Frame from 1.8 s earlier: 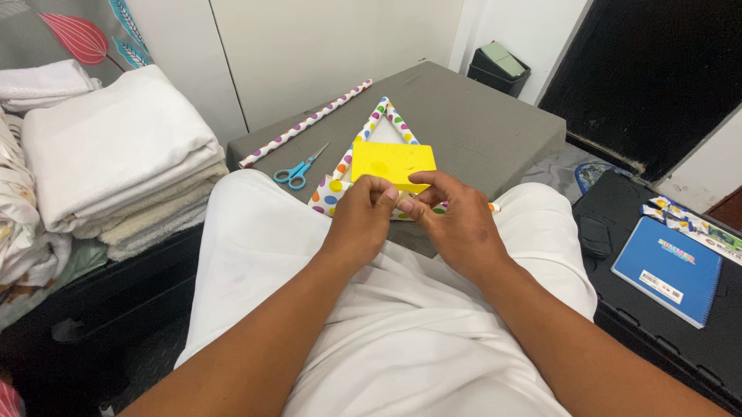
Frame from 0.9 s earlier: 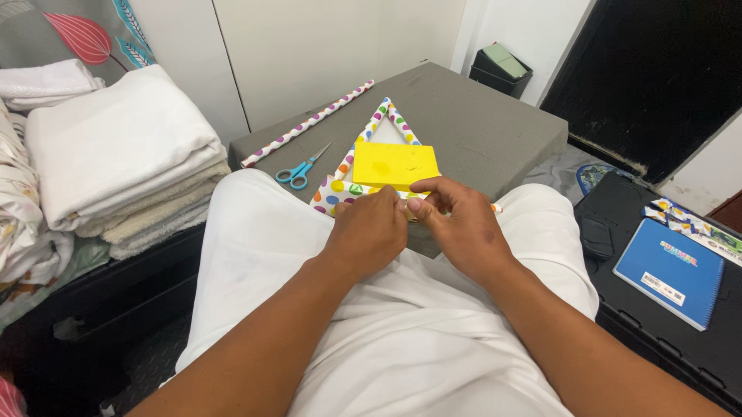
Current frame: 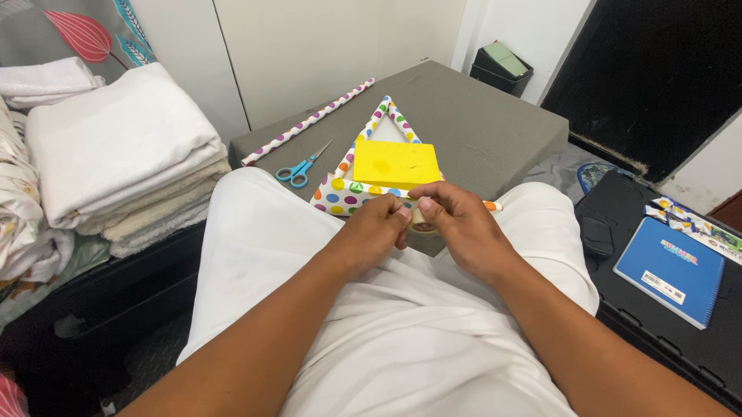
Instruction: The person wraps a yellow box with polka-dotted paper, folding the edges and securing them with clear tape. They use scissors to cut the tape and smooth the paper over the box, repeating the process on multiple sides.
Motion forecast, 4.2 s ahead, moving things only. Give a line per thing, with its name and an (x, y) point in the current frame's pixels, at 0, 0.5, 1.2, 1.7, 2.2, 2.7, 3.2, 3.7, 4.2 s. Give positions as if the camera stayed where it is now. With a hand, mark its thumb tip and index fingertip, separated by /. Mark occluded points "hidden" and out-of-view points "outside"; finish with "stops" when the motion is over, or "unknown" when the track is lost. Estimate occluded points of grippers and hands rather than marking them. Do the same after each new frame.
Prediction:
roll of clear tape: (422, 219) (420, 210) (421, 181) (419, 118) (417, 141) (416, 135) (415, 137) (411, 123) (391, 102)
left hand: (408, 211)/(405, 226) (398, 194)/(396, 211) (404, 177)/(399, 196) (401, 101)/(397, 118) (385, 123)/(394, 137) (410, 117)/(395, 136) (408, 125)/(388, 133) (407, 119)/(377, 119) (382, 96)/(355, 99)
right hand: (421, 201)/(411, 201) (435, 194)/(417, 184) (423, 171)/(417, 156) (421, 104)/(415, 94) (421, 129)/(414, 128) (423, 111)/(411, 125) (417, 124)/(412, 124) (408, 119)/(404, 111) (406, 115)/(405, 111)

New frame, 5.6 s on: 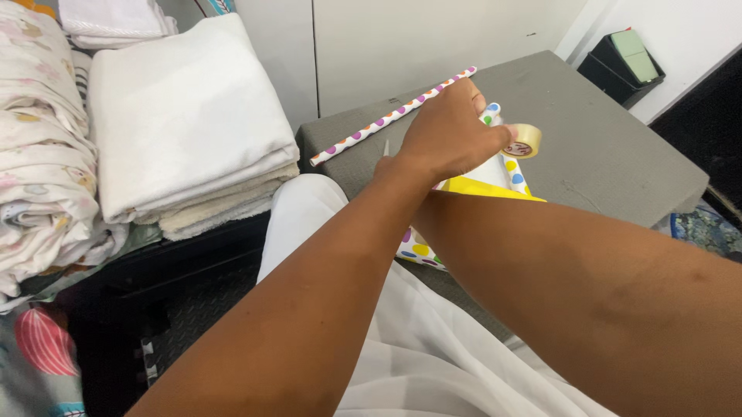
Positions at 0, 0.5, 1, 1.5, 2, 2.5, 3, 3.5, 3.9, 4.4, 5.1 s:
roll of clear tape: (521, 141) (526, 93) (588, 145) (629, 138) (552, 167) (493, 189) (518, 190) (537, 197) (547, 191) (541, 195) (572, 304)
blue-handled scissors: (386, 152) (471, 164) (628, 186) (676, 182) (650, 224) (595, 270) (624, 268) (641, 262) (647, 258) (638, 258) (686, 254)
left hand: (507, 140)/(468, 126) (506, 90)/(470, 84) (588, 142)/(550, 143) (631, 144)/(586, 146) (546, 148)/(540, 154) (526, 164)/(518, 168) (532, 157)/(533, 170) (547, 155)/(545, 169) (563, 186)/(540, 172) (549, 184)/(533, 172) (515, 176)/(505, 173)
right hand: (373, 202)/(368, 188) (417, 139)/(411, 132) (574, 212)/(571, 191) (572, 204)/(586, 182) (597, 250)/(570, 257) (558, 287)/(506, 292) (593, 282)/(518, 277) (593, 274)/(526, 268) (589, 266)/(527, 263) (569, 272)/(527, 265) (613, 260)/(606, 253)

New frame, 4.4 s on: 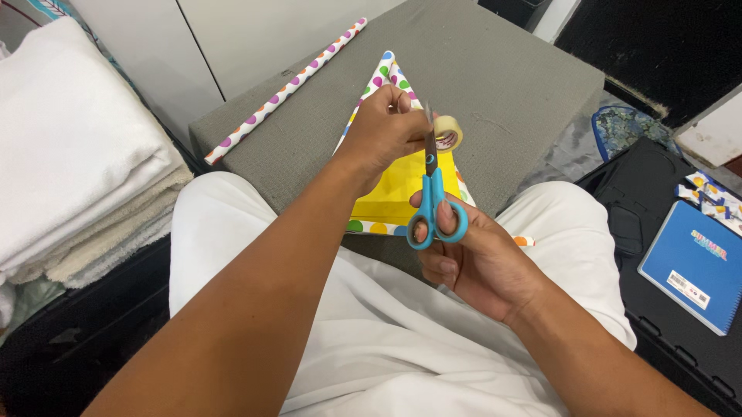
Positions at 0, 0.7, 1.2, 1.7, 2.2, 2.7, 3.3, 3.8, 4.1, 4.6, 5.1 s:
roll of clear tape: (445, 133) (498, 229) (498, 229) (498, 229) (493, 232) (494, 175) (490, 177) (486, 180) (486, 180) hidden hidden
blue-handled scissors: (431, 171) (513, 154) (493, 146) (463, 152) stops
piece of clear tape: hidden (392, 125) (393, 134) (394, 155) (395, 156) (397, 167) (424, 201) (417, 238) (416, 232) (413, 200) (413, 200)
left hand: (428, 120)/(411, 112) (397, 120)/(390, 120) (392, 137)/(391, 136) (390, 156)/(384, 116) (390, 159)/(396, 138) (392, 168)/(404, 159) (400, 208)/(404, 171) (364, 235)/(353, 222) (364, 236)/(354, 230) (359, 208)/(347, 218) (362, 205)/(344, 207)
right hand: (449, 202)/(417, 207) (502, 178)/(502, 173) (498, 173)/(510, 173) (490, 187)/(490, 170) (494, 228)/(490, 214) (492, 164)/(495, 140) (448, 199)/(452, 200) (466, 240)/(474, 222) (473, 231)/(482, 222) (471, 196)/(481, 188) (468, 196)/(478, 189)

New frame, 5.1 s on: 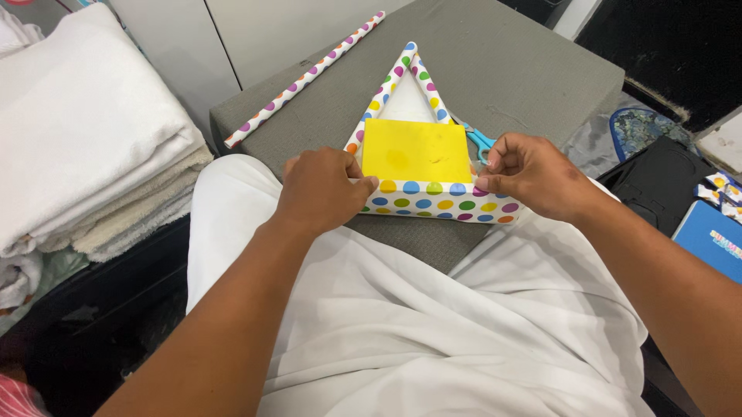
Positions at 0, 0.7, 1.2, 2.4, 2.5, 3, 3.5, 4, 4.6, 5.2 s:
piece of clear tape: (425, 183) (427, 179) (441, 179) (418, 174) stops
left hand: (374, 187)/(356, 189) (374, 178)/(358, 166) (405, 189)/(406, 184) stops
right hand: (481, 181)/(492, 174) (481, 180)/(492, 174) (480, 178)/(488, 168) (429, 168)/(439, 182) (428, 169)/(440, 182) (425, 170)/(441, 187) (428, 167)/(442, 183) (427, 169)/(444, 183) (426, 174)/(444, 181) (431, 173)/(452, 161)

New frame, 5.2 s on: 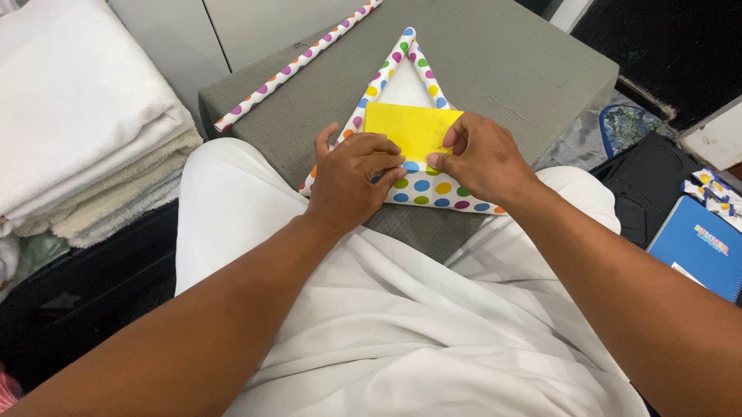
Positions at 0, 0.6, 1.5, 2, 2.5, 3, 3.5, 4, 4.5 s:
right hand: (428, 163)/(450, 152) (424, 158)/(451, 142) (408, 163)/(450, 135) (429, 159)/(451, 135) (410, 160)/(445, 135) (429, 149)/(451, 133) (415, 151)/(439, 128) (405, 157)/(444, 125) (423, 160)/(458, 123)

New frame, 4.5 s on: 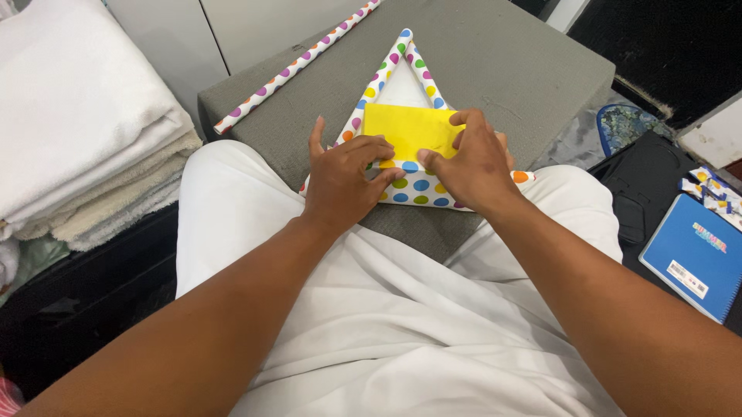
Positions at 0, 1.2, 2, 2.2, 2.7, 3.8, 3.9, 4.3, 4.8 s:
roll of clear tape: (498, 148) (498, 148) (498, 148) (501, 161) (528, 138) hidden hidden hidden hidden
left hand: (403, 178)/(391, 160) (378, 173)/(385, 171) (354, 176)/(373, 150) (360, 180)/(369, 145) (469, 134)/(467, 75) (496, 156)/(495, 114) (506, 142)/(500, 113) (496, 126)/(490, 112) (497, 138)/(498, 97)
right hand: (421, 160)/(456, 123) (465, 184)/(463, 178) (516, 162)/(510, 154) (508, 181)/(502, 159) (527, 114)/(511, 119) (502, 126)/(482, 136) (501, 127)/(482, 142) (516, 117)/(465, 126) (503, 123)/(470, 125)

